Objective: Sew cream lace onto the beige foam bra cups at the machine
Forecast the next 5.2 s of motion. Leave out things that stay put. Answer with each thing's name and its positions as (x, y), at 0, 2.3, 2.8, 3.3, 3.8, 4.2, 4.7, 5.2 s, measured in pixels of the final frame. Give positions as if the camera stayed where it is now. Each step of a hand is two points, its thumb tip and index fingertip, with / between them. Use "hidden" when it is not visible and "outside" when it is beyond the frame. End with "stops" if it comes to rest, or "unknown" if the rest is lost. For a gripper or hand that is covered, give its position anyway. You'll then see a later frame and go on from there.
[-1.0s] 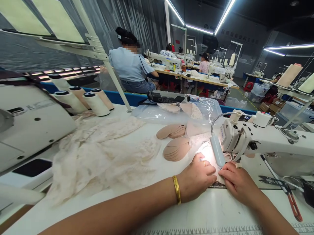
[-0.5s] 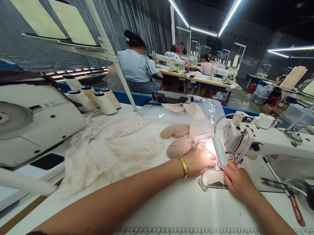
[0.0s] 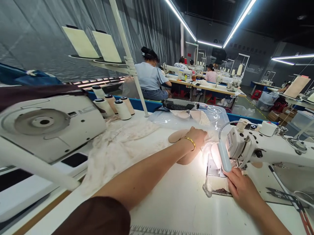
lace-covered bra cup pair: (211, 149) (197, 110) (192, 116) stops
black thread snips: (279, 194) hidden hidden (270, 194) (209, 199) (240, 194) (258, 182) (258, 182)
cream lace piece: hidden hidden (145, 168) (155, 182) (197, 201) (192, 193) (187, 199) (189, 220)
cream lace piece: hidden hidden hidden hidden hidden (154, 178) (157, 158) (157, 158)
left hand: (199, 140)/(202, 141) (196, 96)/(198, 94) (147, 145)/(146, 151) (169, 170)/(170, 162) (203, 218)/(209, 180) (153, 158)/(163, 145) (180, 209)/(190, 194) (198, 192)/(180, 200)

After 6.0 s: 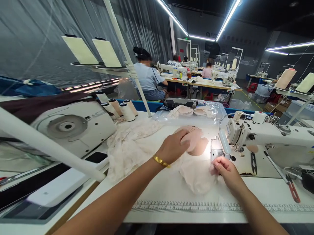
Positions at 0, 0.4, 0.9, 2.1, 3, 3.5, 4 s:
cream lace piece: (198, 174) (204, 185) (207, 157) (203, 153) (202, 153) (206, 148) (208, 145)
beige foam bra cup: (193, 139) (201, 182) (206, 154) (213, 165) (215, 165) (216, 163) (218, 162)
left hand: (189, 143)/(191, 142) (199, 178)/(197, 171) (193, 159)/(195, 159) (214, 165)/(210, 171) (215, 166)/(211, 170) (220, 164)/(215, 163) unknown
right hand: (214, 161)/(212, 166) (210, 170)/(210, 171) (220, 168)/(216, 172) (223, 165)/(223, 166) (225, 168)/(220, 168) (227, 164)/(223, 164) (228, 164)/(223, 163)

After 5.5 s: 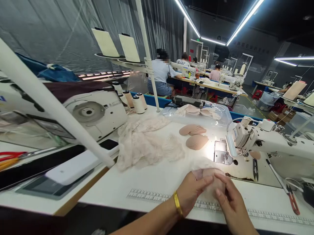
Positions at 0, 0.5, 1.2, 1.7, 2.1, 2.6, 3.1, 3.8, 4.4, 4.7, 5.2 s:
cream lace piece: (210, 180) (210, 176) (215, 173) (218, 174) (229, 186) (223, 192) (225, 189) (224, 184) (223, 177) (222, 172) (223, 170)
beige foam bra cup: (210, 179) (214, 178) (219, 175) (221, 175) (229, 182) (224, 176) (227, 174) (226, 172) (224, 170) (223, 165) (224, 164)
left hand: (216, 177)/(220, 173) (210, 161)/(213, 162) (213, 160)/(217, 163) (220, 163)/(222, 164) (224, 197)/(225, 199) (209, 180)/(216, 185) (210, 177)/(220, 181) (210, 171)/(217, 174) (209, 165)/(215, 166) (212, 162)/(217, 164) (211, 164)/(217, 165)
right hand: (219, 187)/(216, 174) (220, 180)/(227, 164) (223, 176)/(229, 164) (221, 179)/(229, 164) (227, 183)/(228, 168) (232, 169)/(224, 173) (234, 167)/(227, 168) (236, 167)/(228, 168) (236, 169)/(231, 173) (239, 162)/(233, 161) (237, 164)/(232, 162)

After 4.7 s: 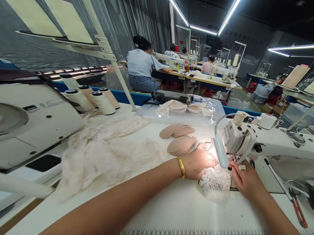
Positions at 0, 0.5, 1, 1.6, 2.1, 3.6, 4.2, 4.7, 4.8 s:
cream lace piece: (215, 182) (215, 180) (212, 164) (217, 172) (214, 166) (215, 164) (209, 157) (210, 151) (211, 150)
beige foam bra cup: (216, 174) (216, 173) (213, 165) (216, 174) (215, 169) (215, 167) (211, 158) (211, 151) (212, 150)
left hand: (202, 171)/(208, 172) (201, 173)/(209, 174) (207, 193)/(206, 177) (201, 177)/(211, 178) (204, 167)/(212, 173) (204, 167)/(214, 169) (212, 179)/(208, 182) (214, 167)/(210, 170) (215, 165)/(212, 168)
right hand: (234, 168)/(228, 167) (233, 172)/(226, 169) (229, 173)/(226, 177) (231, 178)/(230, 185) (226, 171)/(219, 168) (232, 168)/(230, 169) (225, 179)/(220, 182) (225, 171)/(220, 169) (225, 170)/(221, 168)

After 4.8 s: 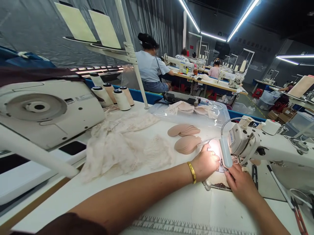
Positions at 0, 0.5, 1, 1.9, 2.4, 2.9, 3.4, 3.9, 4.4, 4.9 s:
cream lace piece: (160, 151) (165, 170) (187, 181) (195, 217) (192, 211) (192, 222) (204, 176) (198, 161) (193, 159) (193, 159)
beige foam bra cup: (179, 130) (179, 130) (179, 130) (179, 130) (181, 131) (193, 191) (205, 168) (208, 175) (209, 177) (210, 177)
left hand: (217, 166)/(214, 168) (177, 184)/(182, 164) (179, 182)/(171, 189) (204, 186)/(192, 187) (186, 130)/(184, 124) (195, 181)/(192, 182) (196, 168)/(195, 172) (206, 177)/(202, 181) (209, 179)/(206, 181) (209, 179)/(208, 179)
right hand: (226, 171)/(222, 169) (226, 178)/(222, 173) (206, 199)/(203, 186) (213, 182)/(211, 189) (210, 175)/(209, 184) (213, 180)/(208, 183) (221, 183)/(213, 183) (223, 178)/(212, 179) (223, 183)/(214, 186) (223, 184)/(214, 186)

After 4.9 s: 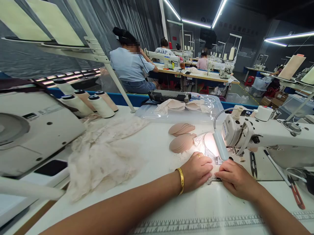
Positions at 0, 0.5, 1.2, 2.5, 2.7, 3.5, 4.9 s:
cream lace piece: (190, 157) (196, 152) (195, 152) (194, 151) (194, 152) (195, 148) (207, 206)
beige foam bra cup: (211, 170) (213, 167) (214, 167) (213, 167) (213, 167) (213, 166) (209, 213)
left hand: (210, 173)/(209, 173) (214, 166)/(212, 166) (215, 165)/(214, 164) (216, 164)/(215, 163) (216, 164)/(215, 163) (213, 156)/(214, 156) (204, 180)/(210, 182)
right hand: (224, 175)/(215, 179) (225, 167)/(219, 166) (226, 167)/(220, 166) (227, 167)/(223, 169) (226, 166)/(223, 169) (228, 164)/(223, 166) (220, 198)/(225, 175)

